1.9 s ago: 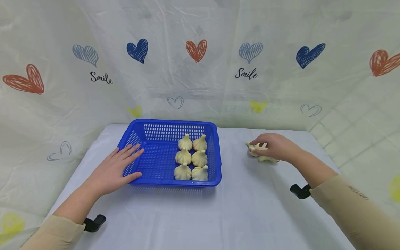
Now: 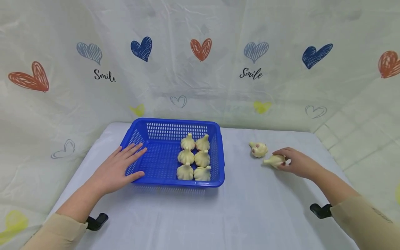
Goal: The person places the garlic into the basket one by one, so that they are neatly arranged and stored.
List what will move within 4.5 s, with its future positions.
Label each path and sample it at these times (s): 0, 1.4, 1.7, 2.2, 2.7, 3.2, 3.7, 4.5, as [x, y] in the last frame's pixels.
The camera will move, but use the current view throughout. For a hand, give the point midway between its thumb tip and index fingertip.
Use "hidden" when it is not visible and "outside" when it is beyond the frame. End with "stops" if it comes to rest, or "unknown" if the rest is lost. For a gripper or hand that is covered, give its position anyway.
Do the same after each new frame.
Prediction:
white garlic bulb: [277, 162] [243, 171] [244, 173] [243, 174] [244, 175] [244, 175] [245, 170] [236, 150]
right hand: [281, 162] [249, 171] [250, 172] [251, 171] [248, 171] [247, 173] [249, 164] [244, 143]

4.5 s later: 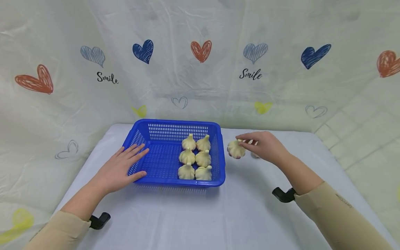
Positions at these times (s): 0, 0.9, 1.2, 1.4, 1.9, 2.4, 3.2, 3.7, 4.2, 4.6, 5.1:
white garlic bulb: [236, 149] [198, 130] [184, 130] [175, 133] [168, 140] [174, 143] stops
right hand: [244, 143] [200, 122] [186, 123] [177, 126] [169, 133] [174, 136] [177, 137] [178, 134] [188, 122] [208, 122] [239, 139]

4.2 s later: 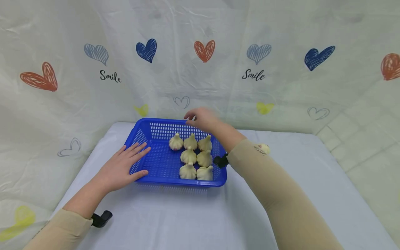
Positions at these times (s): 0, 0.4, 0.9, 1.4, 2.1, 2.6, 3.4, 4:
white garlic bulb: [263, 149] [263, 149] [263, 149] [263, 149] [263, 149] [260, 151] [264, 156] [265, 160]
right hand: [190, 122] [210, 122] [241, 139] [266, 148] [264, 145] [261, 148] [266, 155] [263, 158]

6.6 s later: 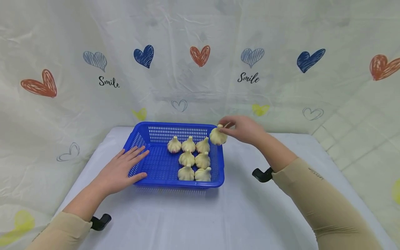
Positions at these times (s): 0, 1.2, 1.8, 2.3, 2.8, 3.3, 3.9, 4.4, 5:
white garlic bulb: [218, 136] [173, 149] [170, 157] stops
right hand: [223, 130] [175, 143] [173, 150] [175, 152] [174, 151] [174, 143] [191, 132] [224, 140] unknown

